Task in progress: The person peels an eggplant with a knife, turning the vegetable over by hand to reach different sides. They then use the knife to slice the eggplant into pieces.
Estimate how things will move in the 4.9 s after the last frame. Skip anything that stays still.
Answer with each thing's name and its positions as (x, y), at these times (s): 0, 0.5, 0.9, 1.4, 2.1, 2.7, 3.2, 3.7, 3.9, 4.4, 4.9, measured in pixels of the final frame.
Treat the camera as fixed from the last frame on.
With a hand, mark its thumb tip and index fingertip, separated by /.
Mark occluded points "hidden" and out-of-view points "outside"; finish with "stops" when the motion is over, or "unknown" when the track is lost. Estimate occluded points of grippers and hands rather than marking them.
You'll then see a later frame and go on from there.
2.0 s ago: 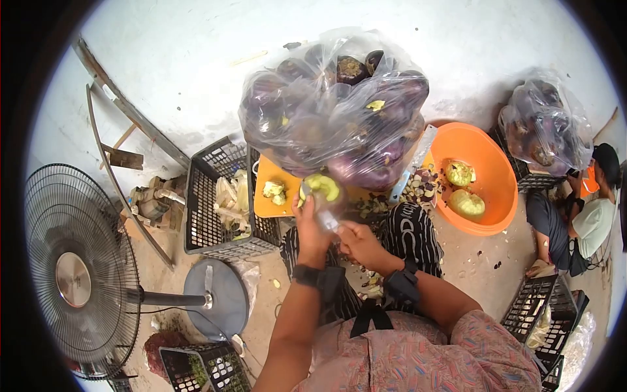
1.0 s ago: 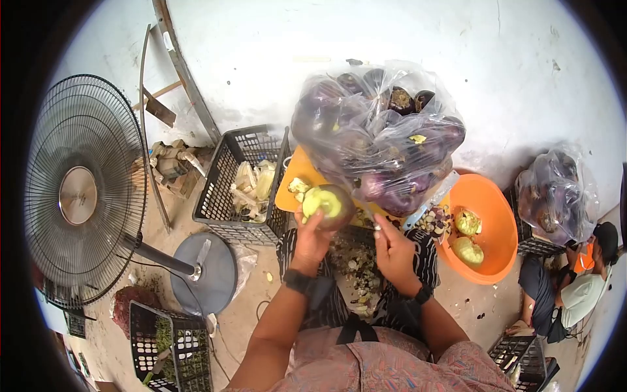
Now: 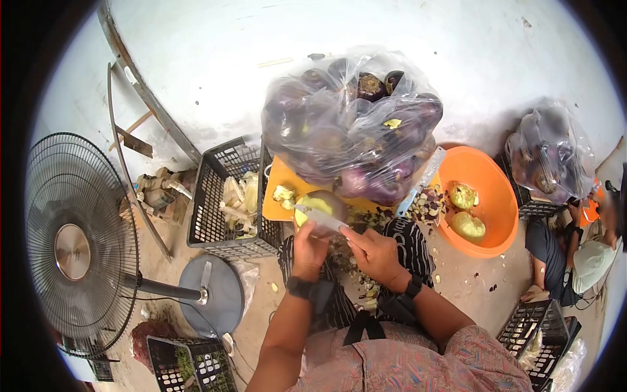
partly peeled round purple eggplant: (320, 214) (325, 212) (304, 224) (296, 234) (292, 151) (320, 147) (314, 157) (296, 170) (297, 174) (299, 170) (298, 176)
pointed steel paring knife: (325, 220) (340, 212) (313, 226) (301, 224) (323, 118) (333, 136) (310, 165) (294, 173) (295, 178) (305, 174) (302, 175)
left hand: (310, 221)/(307, 204) (312, 216)/(320, 202) (297, 231)/(301, 217) (285, 241)/(286, 222) (274, 160)/(271, 136) (308, 142)/(315, 137) (292, 153)/(307, 144) (272, 164)/(289, 157) (271, 170)/(288, 161) (277, 163)/(296, 157) (280, 175)/(287, 160)
right hand: (352, 244)/(343, 228) (364, 242)/(355, 226) (339, 249)/(330, 236) (338, 248)/(327, 235) (334, 152)/(330, 129) (355, 166)/(349, 143) (347, 190)/(339, 169) (331, 194)/(319, 175) (333, 197)/(321, 178) (343, 195)/(331, 176) (339, 194)/(330, 177)

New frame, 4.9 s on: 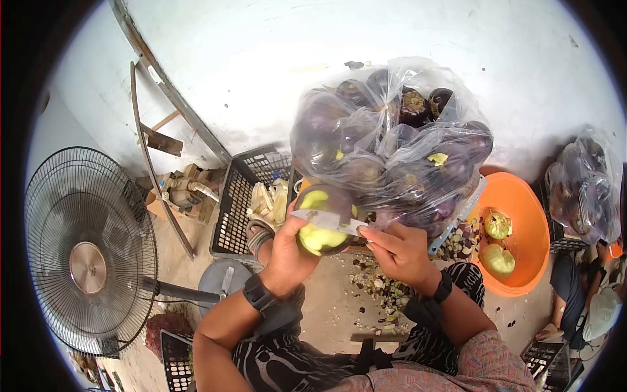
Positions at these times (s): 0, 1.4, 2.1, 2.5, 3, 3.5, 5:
partly peeled round purple eggplant: (326, 220) (346, 215) (357, 223) (357, 230) (365, 227) (364, 229) (368, 233)
pointed steel paring knife: (331, 221) (351, 226) (352, 240) (369, 220) (359, 242) (368, 241) (360, 231)
left hand: (306, 219)/(316, 198) (331, 220)/(338, 198) (345, 234)/(343, 191) (345, 238)/(342, 193) (357, 245)/(348, 191) (354, 249)/(349, 191) (366, 248)/(359, 196)
right hand: (370, 243)/(362, 230) (396, 246)/(389, 230) (392, 259)/(385, 244) (402, 249)/(396, 235) (398, 263)/(393, 248) (404, 258)/(401, 246) (400, 249)/(396, 237)

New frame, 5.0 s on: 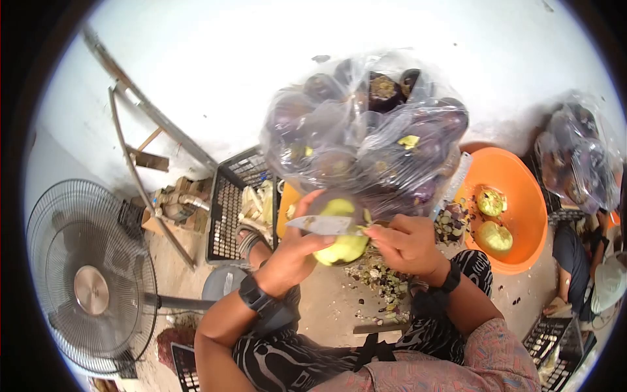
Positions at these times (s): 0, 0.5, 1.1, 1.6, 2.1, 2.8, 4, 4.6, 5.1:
partly peeled round purple eggplant: (336, 227) (330, 224) (341, 222) (339, 229) (336, 225) (380, 234) (372, 335) (354, 318) (358, 299)
pointed steel paring knife: (328, 225) (356, 208) (333, 240) (340, 229) (345, 219) (447, 279) (429, 343) (416, 328) (411, 316)
left hand: (333, 242)/(325, 191) (324, 239)/(317, 188) (342, 250)/(325, 185) (339, 257)/(329, 191) (338, 247)/(324, 188) (363, 278)/(369, 159) (353, 358)/(377, 286) (338, 336)/(361, 278) (346, 315)/(357, 264)
right hand: (374, 240)/(365, 229) (397, 229)/(386, 214) (380, 255)/(368, 240) (385, 245)/(374, 230) (385, 242)/(375, 225) (486, 307)/(462, 298) (471, 355)/(456, 351) (458, 334)/(449, 338) (445, 320)/(447, 329)

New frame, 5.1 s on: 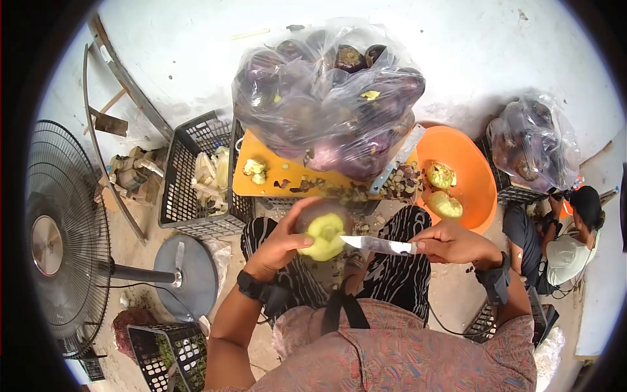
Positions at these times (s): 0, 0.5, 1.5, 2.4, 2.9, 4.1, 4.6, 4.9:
partly peeled round purple eggplant: (323, 229) (314, 228) (317, 234) (309, 225) (304, 221) (296, 208) (295, 215) (301, 220)
pointed steel paring knife: (378, 245) (356, 249) (357, 249) (345, 247) (341, 241) (349, 206) (336, 236) (335, 241)
left hand: (314, 242)/(320, 198) (310, 243)/(301, 205) (311, 246)/(306, 205) (305, 238)/(296, 202) (300, 230)/(289, 201) (293, 220)/(286, 191) (278, 208)/(283, 194) (283, 209)/(288, 195)
right hand: (414, 244)/(416, 259) (387, 256)/(381, 268) (389, 251)/(395, 264) (371, 258)/(377, 271) (369, 252)/(371, 266) (365, 224)/(360, 218) (370, 255)/(355, 241) (369, 256)/(354, 244)

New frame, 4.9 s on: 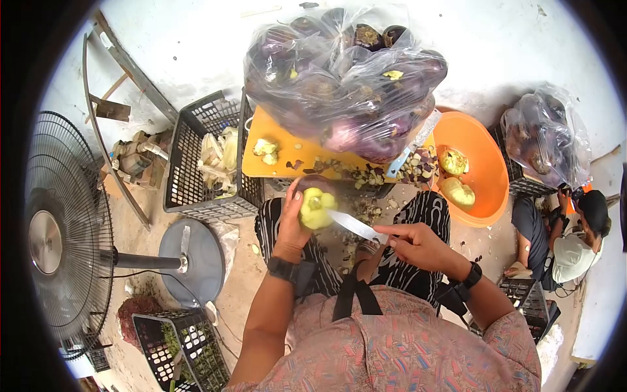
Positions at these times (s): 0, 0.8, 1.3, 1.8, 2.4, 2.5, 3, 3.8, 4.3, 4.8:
partly peeled round purple eggplant: (317, 203) (323, 206) (323, 206) (326, 209) (313, 193) (315, 195) (311, 192) (312, 188) (321, 195) (313, 188)
pointed steel paring knife: (356, 226) (359, 227) (360, 228) (360, 229) (347, 217) (353, 218) (340, 216) (338, 212) (353, 212) (336, 208)
left hand: (299, 191)/(303, 176) (308, 193)/(310, 176) (308, 193)/(311, 177) (312, 195)/(315, 180) (294, 188)/(294, 175) (301, 192)/(295, 176) (300, 191)/(292, 178) (296, 188)/(294, 178) (295, 189)/(307, 182) (289, 190)/(297, 182)
right hand: (392, 244)/(375, 230) (397, 242)/(380, 229) (398, 245)/(380, 232) (396, 240)/(376, 227) (376, 234)/(363, 220) (380, 231)/(365, 215) (364, 236)/(355, 220) (358, 234)/(349, 215) (381, 228)/(366, 214) (357, 230)/(349, 213)

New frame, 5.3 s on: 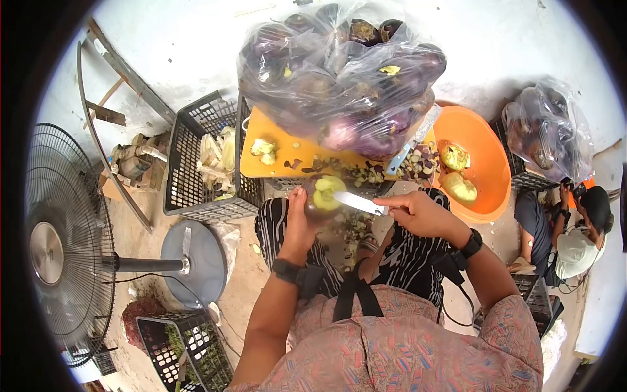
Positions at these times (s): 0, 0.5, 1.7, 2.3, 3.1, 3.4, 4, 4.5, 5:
partly peeled round purple eggplant: (324, 198) (330, 200) (323, 197) (315, 191) (317, 191) (314, 188) (315, 191) stops
pointed steel paring knife: (360, 203) (367, 205) (354, 209) (338, 211) (350, 212) (345, 211) (354, 215) (353, 214) (346, 216)
left hand: (299, 188)/(312, 182) (304, 190)/(321, 186) (301, 193)/(308, 184) (300, 193)/(301, 182) (310, 197)/(306, 180) (313, 200)/(299, 182) (310, 202)/(300, 184) (314, 204)/(298, 182) (308, 198)/(297, 181)
right hand: (394, 212)/(375, 201) (400, 212)/(379, 203) (383, 226)/(367, 211) (359, 235)/(350, 216) (373, 233)/(360, 213) (367, 236)/(358, 219) (381, 234)/(367, 220) (378, 229)/(364, 212) (371, 238)/(358, 222)

